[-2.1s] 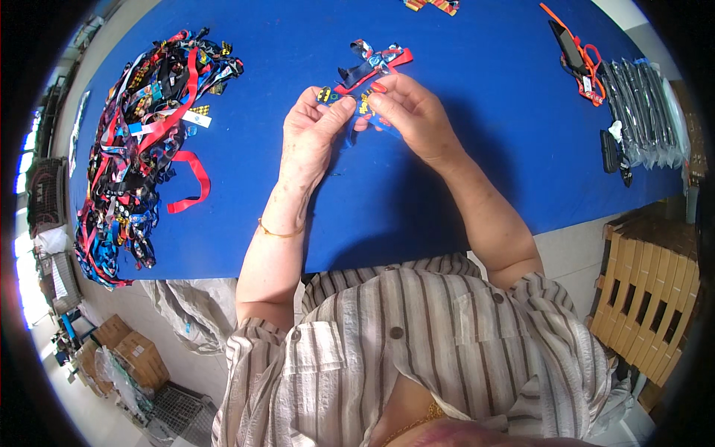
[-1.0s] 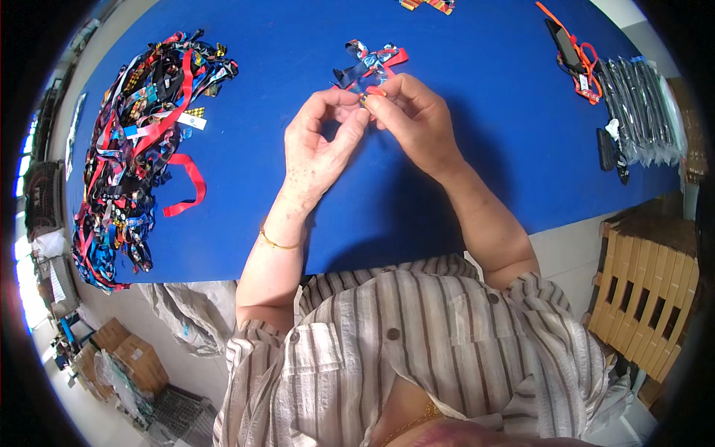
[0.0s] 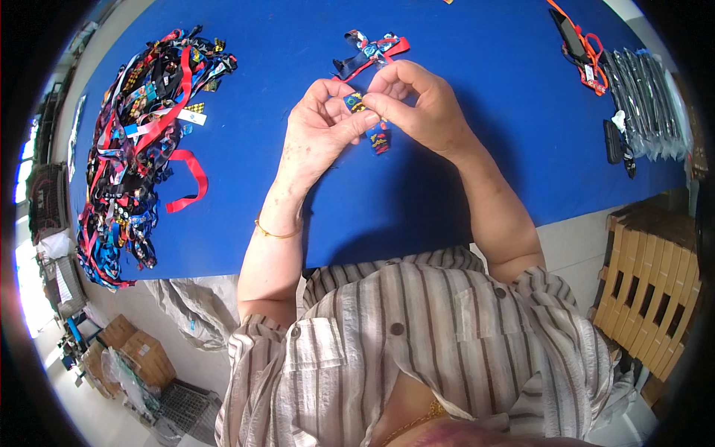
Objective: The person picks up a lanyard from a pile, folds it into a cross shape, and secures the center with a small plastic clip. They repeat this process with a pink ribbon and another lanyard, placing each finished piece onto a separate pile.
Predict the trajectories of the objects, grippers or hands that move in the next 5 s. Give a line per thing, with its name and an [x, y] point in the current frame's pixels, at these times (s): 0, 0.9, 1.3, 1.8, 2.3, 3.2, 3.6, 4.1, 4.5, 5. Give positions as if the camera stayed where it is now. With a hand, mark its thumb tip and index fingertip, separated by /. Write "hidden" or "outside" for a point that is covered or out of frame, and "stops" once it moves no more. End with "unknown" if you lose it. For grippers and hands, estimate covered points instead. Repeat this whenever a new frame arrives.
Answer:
blue lanyard with red and yellow print: [370, 121] [372, 120] [381, 124] [361, 109] [355, 105] [363, 122] [378, 132] [378, 137] stops
left hand: [371, 115]/[357, 97] [374, 121]/[369, 103] [373, 121]/[371, 120] [356, 104]/[348, 110] [352, 102]/[345, 112] [338, 112]/[333, 113] [358, 134]/[367, 125] [369, 137]/[372, 127] [370, 138]/[372, 130] [371, 139]/[372, 133]
right hand: [369, 97]/[377, 99] [374, 105]/[376, 107] [373, 89]/[374, 93] [367, 102]/[368, 103] [362, 106]/[369, 103] [381, 110]/[401, 116] [384, 99]/[398, 102] [376, 114]/[385, 115] [378, 109]/[383, 111] [386, 112]/[396, 110]

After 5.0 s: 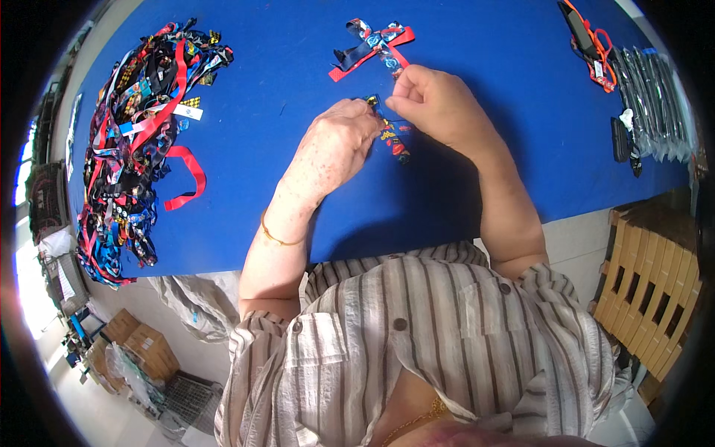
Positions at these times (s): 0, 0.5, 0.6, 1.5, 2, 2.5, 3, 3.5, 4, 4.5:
blue lanyard with red and yellow print: [389, 131] [385, 131] [386, 132] [388, 132] [385, 135] [388, 128] [383, 127] [388, 131] [374, 47] [373, 41]
left hand: [377, 133]/[378, 126] [374, 126]/[375, 123] [376, 127]/[375, 122] [373, 125]/[369, 126] [382, 127]/[373, 121] [385, 132]/[377, 122] [361, 108]/[365, 112] [376, 124]/[369, 122] [349, 87]/[345, 96] [351, 89]/[345, 98]
right hand: [392, 105]/[403, 102] [398, 125]/[405, 118] [398, 124]/[405, 118] [402, 149]/[416, 143] [405, 138]/[420, 124] [405, 122]/[415, 117] [406, 121]/[416, 117] [392, 122]/[405, 115] [390, 45]/[400, 39] [385, 34]/[398, 30]

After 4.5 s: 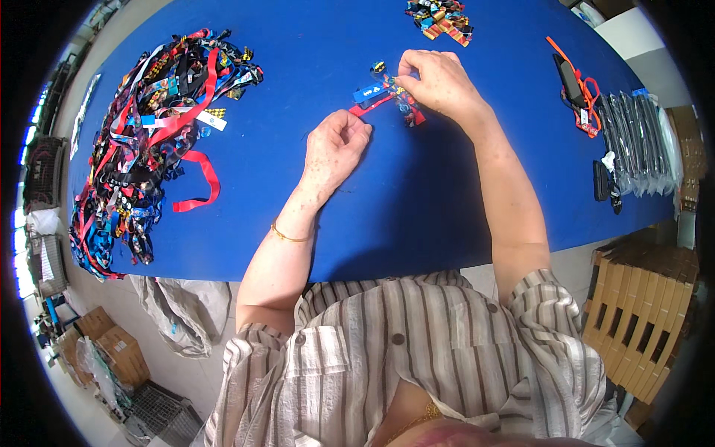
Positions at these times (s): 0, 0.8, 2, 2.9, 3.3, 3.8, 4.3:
left hand: [367, 127]/[360, 134] [369, 127]/[361, 134] [379, 126]/[381, 105] [398, 94]/[368, 64] [393, 97]/[380, 87] [385, 97]/[384, 86] [380, 88]/[380, 81]
right hand: [402, 81]/[412, 78] [402, 81]/[410, 81] [405, 91]/[413, 82] [409, 94]/[409, 85] [404, 97]/[405, 85] [397, 99]/[398, 84] [386, 100]/[395, 79]

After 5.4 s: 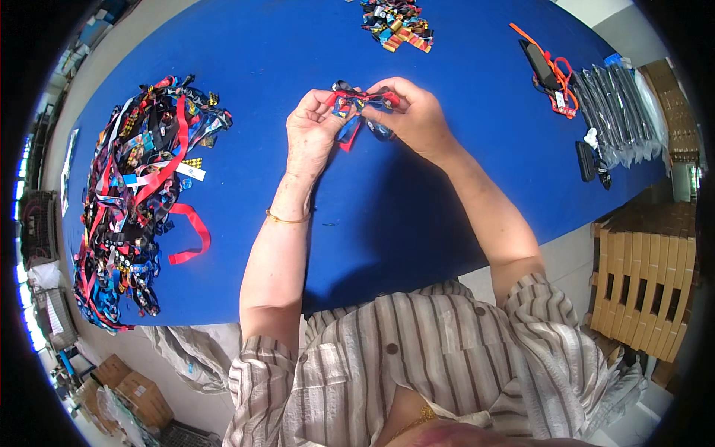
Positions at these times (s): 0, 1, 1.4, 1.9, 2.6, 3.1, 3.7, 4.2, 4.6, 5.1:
blue lanyard with red and yellow print: [359, 107] [454, 50] [468, 7] outside outside outside stops
bundle of red and blue patterned lanyards: [360, 103] [460, 45] [473, 4] outside outside outside outside stops
left hand: [349, 107]/[344, 98] [361, 121]/[358, 108] [358, 126]/[357, 118] [357, 138]/[360, 131] [363, 144]/[366, 137] stops
right hand: [364, 112]/[371, 98] [463, 49]/[468, 38] [473, 4]/[479, 4] outside outside outside outside outside outside outside

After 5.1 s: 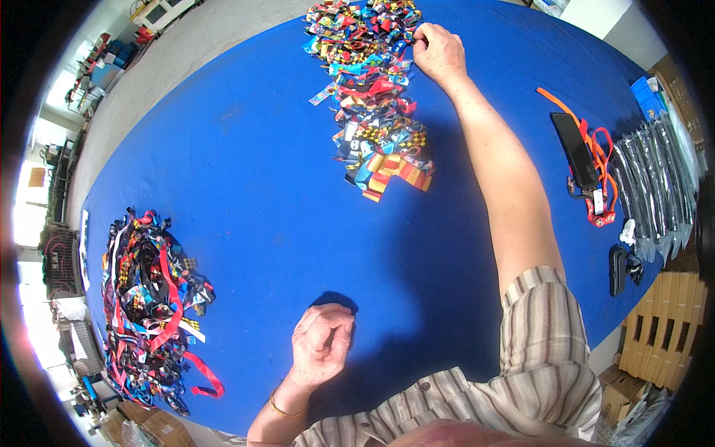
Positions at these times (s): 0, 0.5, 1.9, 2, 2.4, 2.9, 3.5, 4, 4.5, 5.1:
left hand: [346, 323]/[348, 319] [348, 322]/[349, 318] [362, 282]/[363, 279] [357, 282]/[359, 278] [353, 284]/[356, 280] [349, 285]/[353, 280] [343, 288]/[343, 286] [335, 294]/[334, 294] [342, 286]/[341, 283] [178, 317]/[171, 303]
right hand: [417, 41]/[416, 38] [440, 39]/[442, 35] [488, 146]/[487, 129] [480, 148]/[478, 135] [468, 169]/[462, 163] [461, 177]/[454, 170] [448, 195]/[442, 190] [438, 205]/[434, 198] [449, 190]/[442, 185] [448, 193]/[440, 190]

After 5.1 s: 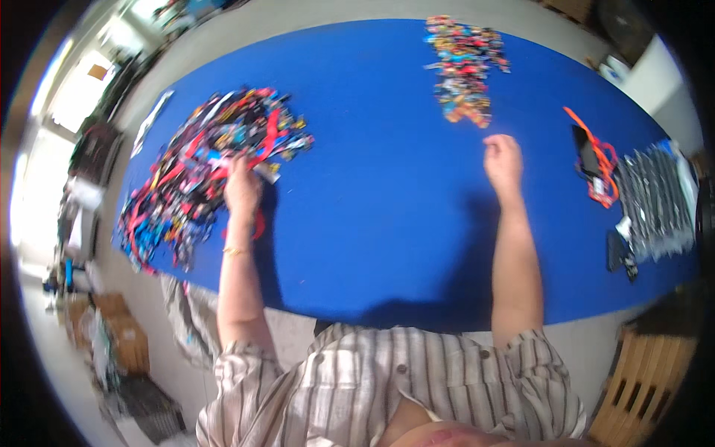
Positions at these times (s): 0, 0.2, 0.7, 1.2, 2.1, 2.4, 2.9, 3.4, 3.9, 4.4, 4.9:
pink printed ribbon: hidden hidden hidden [245, 169] [254, 173] [260, 173] [352, 176] [430, 174] [442, 179] [442, 184] [443, 193]
left hand: [248, 170]/[250, 156] [236, 173]/[236, 156] [241, 176]/[239, 169] [286, 181]/[287, 175] [248, 182]/[246, 176] [317, 171]/[319, 165] [422, 191]/[422, 185] [396, 175]/[400, 168] [383, 164]/[386, 158] [409, 184]/[416, 175] [404, 176]/[406, 170]
right hand: [493, 146]/[489, 141] [488, 145]/[486, 141] [489, 146]/[485, 143] [495, 144]/[491, 139] [487, 145]/[484, 142] [490, 145]/[486, 142] [432, 187]/[427, 177] [481, 181]/[477, 181] [504, 170]/[505, 162] [431, 206]/[428, 198] [455, 200]/[444, 207]

